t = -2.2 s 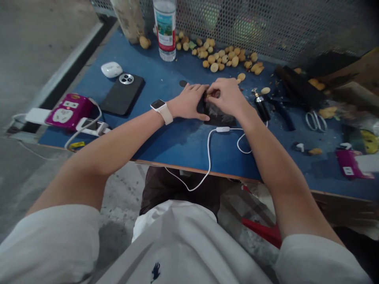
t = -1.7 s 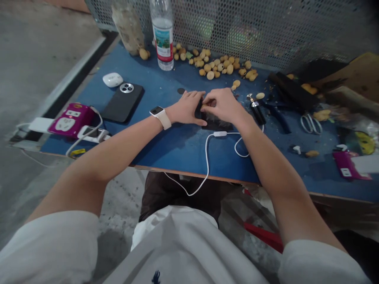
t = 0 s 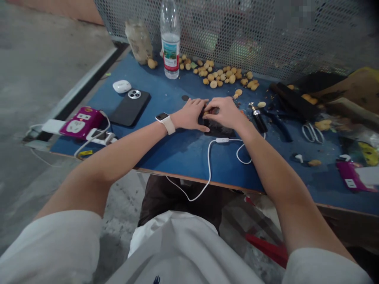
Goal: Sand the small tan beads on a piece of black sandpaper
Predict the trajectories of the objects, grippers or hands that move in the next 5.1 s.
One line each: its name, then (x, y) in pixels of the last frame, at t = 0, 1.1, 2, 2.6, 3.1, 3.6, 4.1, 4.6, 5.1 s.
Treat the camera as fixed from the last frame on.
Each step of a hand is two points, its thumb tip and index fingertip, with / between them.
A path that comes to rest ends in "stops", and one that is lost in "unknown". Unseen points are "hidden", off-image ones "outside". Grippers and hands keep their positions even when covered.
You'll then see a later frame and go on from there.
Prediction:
small tan bead: (206, 113) (208, 108) (208, 110) (207, 108) (208, 107) (208, 107) (206, 107) (208, 105) (207, 110)
right hand: (200, 115)/(201, 114) (205, 112)/(201, 109) (204, 111)/(201, 110) (204, 111)/(201, 110) (205, 111)/(203, 110) (205, 107)/(203, 108) (204, 110)/(200, 109) stops

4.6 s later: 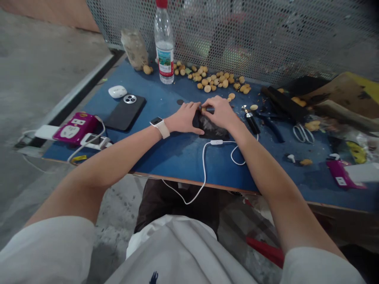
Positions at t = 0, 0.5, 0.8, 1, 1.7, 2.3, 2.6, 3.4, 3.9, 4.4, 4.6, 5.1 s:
small tan bead: (204, 110) (204, 114) (202, 120) (206, 112) (203, 122) (203, 123) (202, 123) (204, 118) (202, 120) stops
right hand: (200, 114)/(199, 112) (198, 115)/(199, 114) (198, 117)/(199, 117) (202, 114)/(202, 114) (203, 120)/(199, 116) (202, 121)/(198, 118) (202, 121)/(198, 119) (203, 121)/(198, 118) (201, 122)/(196, 122) stops

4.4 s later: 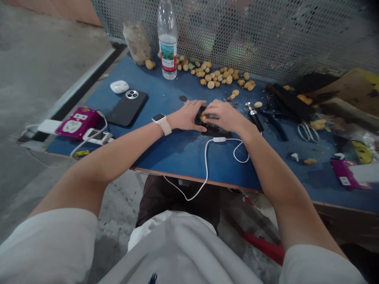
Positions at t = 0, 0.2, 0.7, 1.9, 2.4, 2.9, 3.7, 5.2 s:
small tan bead: (203, 118) (203, 117) (204, 119) (206, 115) (207, 119) (207, 113) (228, 94) (202, 104)
black sandpaper piece: (215, 121) (215, 121) (215, 121) (215, 121) (215, 121) (215, 121) (215, 121) (208, 106)
left hand: (207, 134)/(210, 105) (207, 133)/(209, 105) (206, 133)/(209, 105) (206, 133)/(208, 105) (207, 134)/(208, 105) (206, 133)/(208, 102) (208, 133)/(210, 91) (203, 123)/(199, 86)
right hand: (201, 119)/(197, 119) (201, 118)/(196, 118) (201, 119)/(196, 118) (203, 118)/(200, 118) (203, 120)/(201, 120) (203, 113)/(201, 113) (220, 98)/(222, 84) (240, 115)/(249, 110)

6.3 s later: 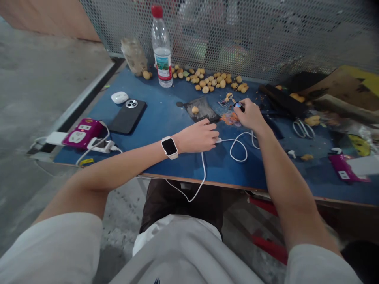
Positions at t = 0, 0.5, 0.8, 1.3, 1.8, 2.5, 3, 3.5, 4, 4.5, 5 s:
small tan bead: (195, 110) (195, 110) (195, 110) (195, 110) (195, 110) (196, 110) (204, 116) (208, 119) (207, 122) (206, 121) (207, 125)
black rotary tool with white cord: (240, 107) (239, 107) (239, 106) (239, 108) (241, 106) (236, 110) (246, 116) stops
left hand: (214, 143)/(212, 145) (212, 144)/(218, 144) (212, 144)/(218, 144) (216, 147)/(215, 146) (219, 144)/(216, 146) (193, 112)/(199, 105) (200, 119)/(207, 106) (201, 126)/(203, 109) (205, 131)/(202, 115) stops
right hand: (234, 108)/(235, 105) (230, 107)/(232, 107) (229, 108)/(232, 107) (229, 110)/(234, 110) (230, 107)/(237, 106) (225, 111)/(228, 111) (205, 117)/(207, 113) (206, 123)/(204, 118) (206, 125)/(203, 120) stops

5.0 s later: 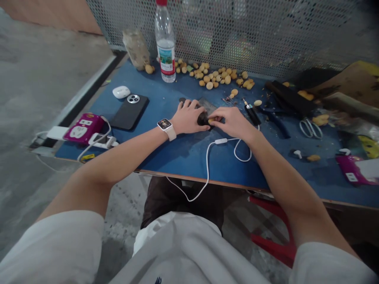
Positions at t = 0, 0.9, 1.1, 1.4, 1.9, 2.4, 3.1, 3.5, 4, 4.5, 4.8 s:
small tan bead: (211, 121) (211, 117) (214, 110) (210, 115) (215, 107) (207, 119) (208, 115) (208, 115) (212, 111) (209, 117) (218, 112)
black sandpaper piece: (204, 111) (204, 111) (204, 111) (204, 111) (204, 111) (204, 111) (204, 111) (204, 111) (204, 111) (208, 111) (212, 110)
right hand: (207, 119)/(206, 118) (207, 114)/(205, 114) (209, 113)/(206, 112) (207, 113)/(205, 112) (208, 111)/(206, 110) (206, 116)/(203, 115) (203, 115)/(202, 115) (203, 116)/(201, 114) (205, 114)/(202, 114) (205, 115)/(204, 115) (213, 112)/(211, 112)

